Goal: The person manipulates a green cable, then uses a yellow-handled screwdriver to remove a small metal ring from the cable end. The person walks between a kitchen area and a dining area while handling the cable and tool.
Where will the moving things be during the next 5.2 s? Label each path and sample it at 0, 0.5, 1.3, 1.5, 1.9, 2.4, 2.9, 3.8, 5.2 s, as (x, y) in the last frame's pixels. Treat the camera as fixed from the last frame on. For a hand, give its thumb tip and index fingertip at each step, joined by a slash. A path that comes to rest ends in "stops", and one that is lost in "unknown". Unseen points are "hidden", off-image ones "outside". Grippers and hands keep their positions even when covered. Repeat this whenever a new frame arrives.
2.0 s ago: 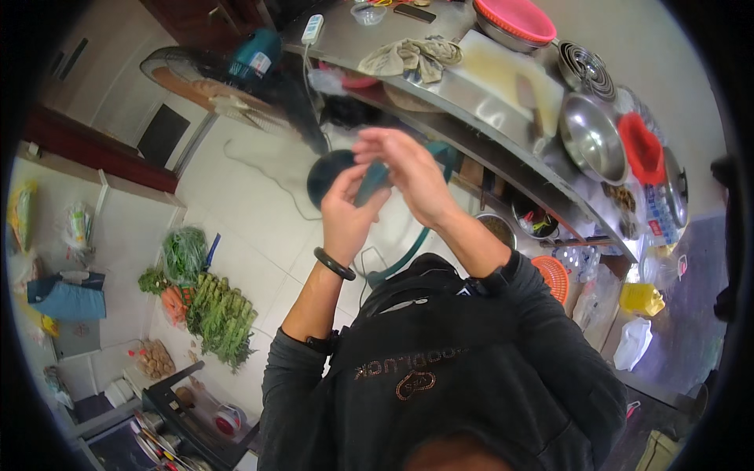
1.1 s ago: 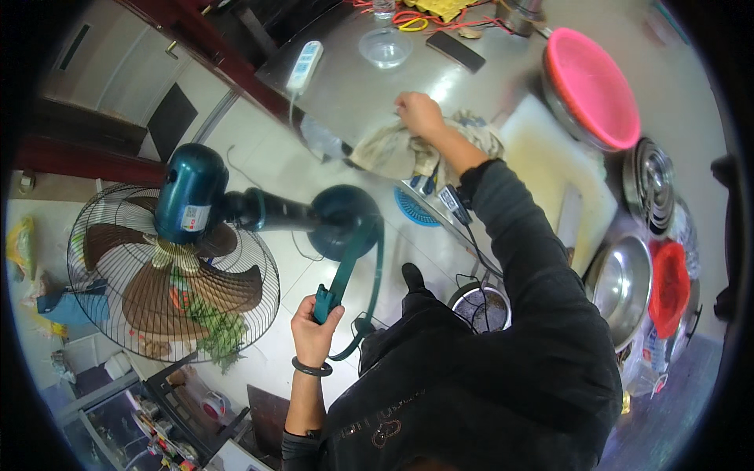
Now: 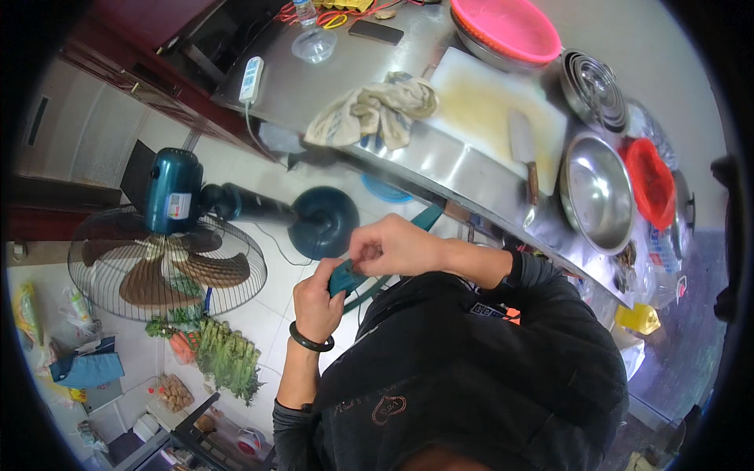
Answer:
teal plastic fan guard ring: (349, 276) (363, 319) (395, 291) (389, 284) (384, 282) (376, 280) (380, 277) (370, 311) (374, 286)
small metal screw: hidden hidden hidden hidden hidden hidden hidden (357, 301) (359, 271)
left hand: (339, 283)/(343, 266) (341, 327)/(342, 313) (376, 289)/(376, 274) (367, 280)/(369, 273) (358, 272)/(362, 272) (358, 280)/(357, 261) (359, 279)/(360, 268) (341, 301)/(348, 289) (346, 283)/(346, 275)
right hand: (361, 271)/(360, 264) (364, 311)/(361, 306) (398, 280)/(397, 273) (396, 275)/(393, 268) (387, 267)/(382, 261) (380, 270)/(378, 263) (383, 260)/(376, 255) (372, 294)/(372, 289) (364, 267)/(368, 269)

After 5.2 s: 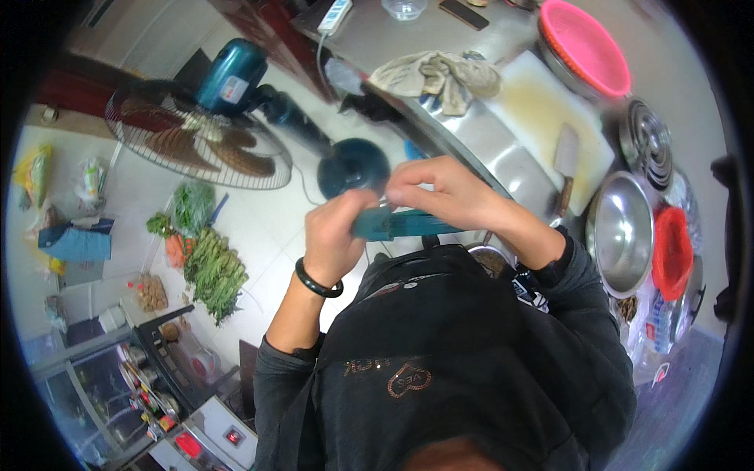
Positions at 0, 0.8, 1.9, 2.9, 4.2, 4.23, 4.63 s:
teal plastic fan guard ring: (395, 224) (389, 221) (413, 209) (318, 261) (351, 242) stops
left hand: (368, 213)/(372, 203) (366, 217)/(379, 200) (393, 213)/(388, 194) (312, 269)/(307, 260) (340, 248)/(339, 236) stops
right hand: (393, 198)/(395, 206) (395, 202)/(399, 196) (414, 182)/(408, 185) (323, 249)/(319, 245) (356, 232)/(353, 228) stops

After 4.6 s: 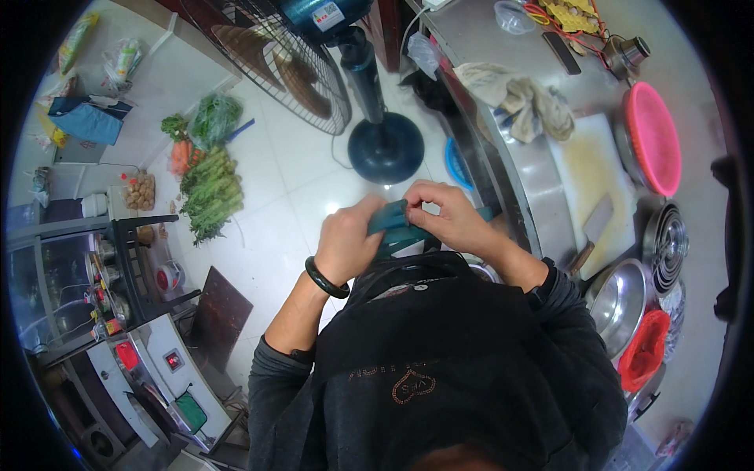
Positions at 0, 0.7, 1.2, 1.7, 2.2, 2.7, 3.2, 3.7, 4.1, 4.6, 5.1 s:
teal plastic fan guard ring: (395, 221) (384, 221) (387, 224) (386, 225) (391, 228) (389, 228) (389, 227) (389, 225) (394, 224) (399, 195) (385, 246)
small metal screw: hidden hidden hidden hidden hidden hidden hidden hidden (397, 196) (387, 195) (377, 194)
left hand: (380, 225)/(385, 210) (368, 223)/(374, 210) (370, 223)/(377, 211) (373, 223)/(379, 212) (373, 225)/(381, 213) (373, 224)/(380, 213) (371, 222)/(378, 214) (371, 219)/(377, 213) (366, 211)/(371, 212) (336, 193)/(350, 180) (371, 200)/(364, 188)
right hand: (406, 216)/(404, 212) (399, 215)/(400, 206) (396, 215)/(396, 209) (400, 218)/(401, 209) (404, 216)/(405, 206) (401, 219)/(403, 209) (401, 220)/(402, 211) (398, 218)/(398, 207) (407, 201)/(411, 198) (421, 180)/(417, 182) (381, 198)/(382, 194)

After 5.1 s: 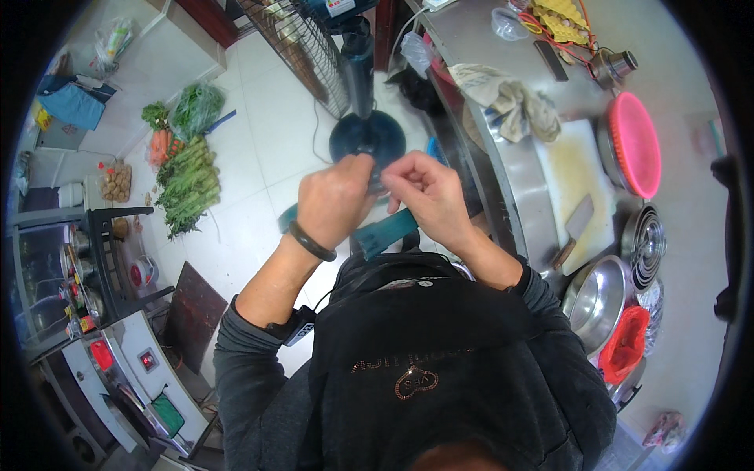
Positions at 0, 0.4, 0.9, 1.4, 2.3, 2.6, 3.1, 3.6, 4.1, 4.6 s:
teal plastic fan guard ring: (386, 232) (393, 226) (411, 222) (408, 221) (408, 221) (404, 230) (436, 213) (430, 207) (427, 204) (422, 205)
small metal screw: (382, 178) (382, 188) (399, 174) (403, 171) (412, 177) (406, 184) hidden hidden hidden hidden
left hand: (371, 186)/(366, 172) (369, 191)/(368, 180) (375, 191)/(385, 163) (393, 180)/(393, 172) (390, 187)/(389, 178) (392, 200)/(387, 189) (382, 206)/(379, 175) (387, 229)/(387, 195) stops
right hand: (386, 181)/(387, 178) (394, 188)/(394, 188) (410, 174)/(408, 174) (412, 174)/(412, 172) (419, 182)/(420, 176) (413, 190)/(415, 183) (445, 165)/(445, 162) (444, 156)/(446, 152) (440, 157)/(441, 154) (435, 161)/(436, 158)

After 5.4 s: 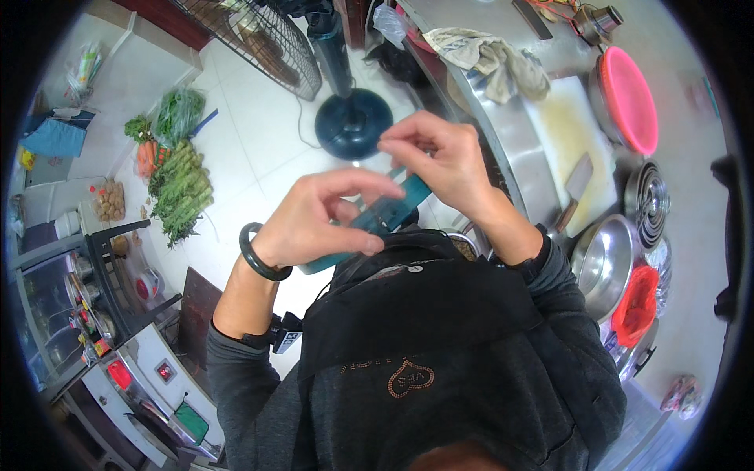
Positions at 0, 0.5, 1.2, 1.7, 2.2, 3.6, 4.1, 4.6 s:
teal plastic fan guard ring: (394, 208) (392, 234) (392, 235) (395, 235) (399, 236) (403, 213) (417, 206) (418, 217)
small metal screw: hidden hidden hidden hidden hidden (409, 195) (430, 194) (427, 201)
left hand: (378, 246)/(384, 198) (384, 272)/(390, 226) (387, 264)/(372, 226) (399, 258)/(386, 222) (385, 245)/(391, 222) (386, 219)/(400, 203) (392, 221)/(407, 208) (391, 232)/(398, 215)
right hand: (384, 146)/(389, 140) (375, 184)/(380, 179) (376, 192)/(392, 187) (384, 197)/(399, 190) (384, 194)/(399, 188) (429, 207)/(422, 192) (439, 199)/(440, 189) (434, 211)/(434, 202)

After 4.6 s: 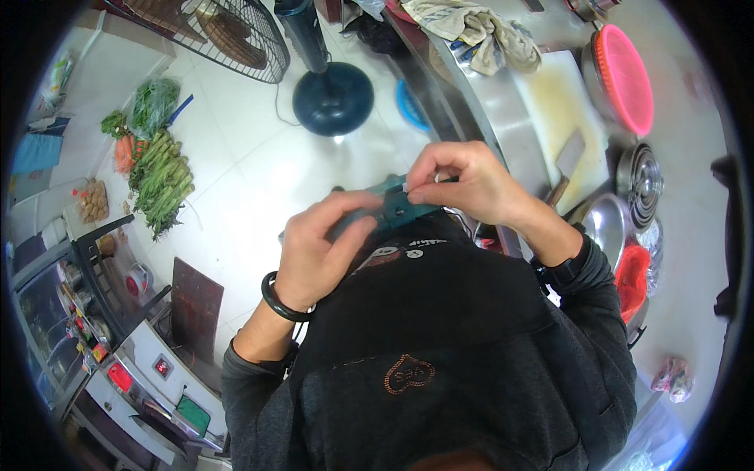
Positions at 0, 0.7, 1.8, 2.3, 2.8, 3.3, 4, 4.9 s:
teal plastic fan guard ring: (396, 206) (390, 194) (534, 133) (502, 103) (458, 117) (416, 168) (354, 227) (364, 240)
left hand: (367, 224)/(374, 205) (395, 212)/(379, 175) (512, 135)/(524, 111) (479, 99)/(492, 86) (441, 119)/(438, 101) (421, 182)/(398, 157) (366, 230)/(341, 215) (379, 239)/(357, 224)
right hand: (414, 199)/(413, 190) (403, 180)/(404, 173) (539, 116)/(535, 107) (513, 95)/(515, 91) (460, 104)/(455, 100) (418, 143)/(410, 138) (372, 204)/(362, 200) (383, 223)/(380, 215)

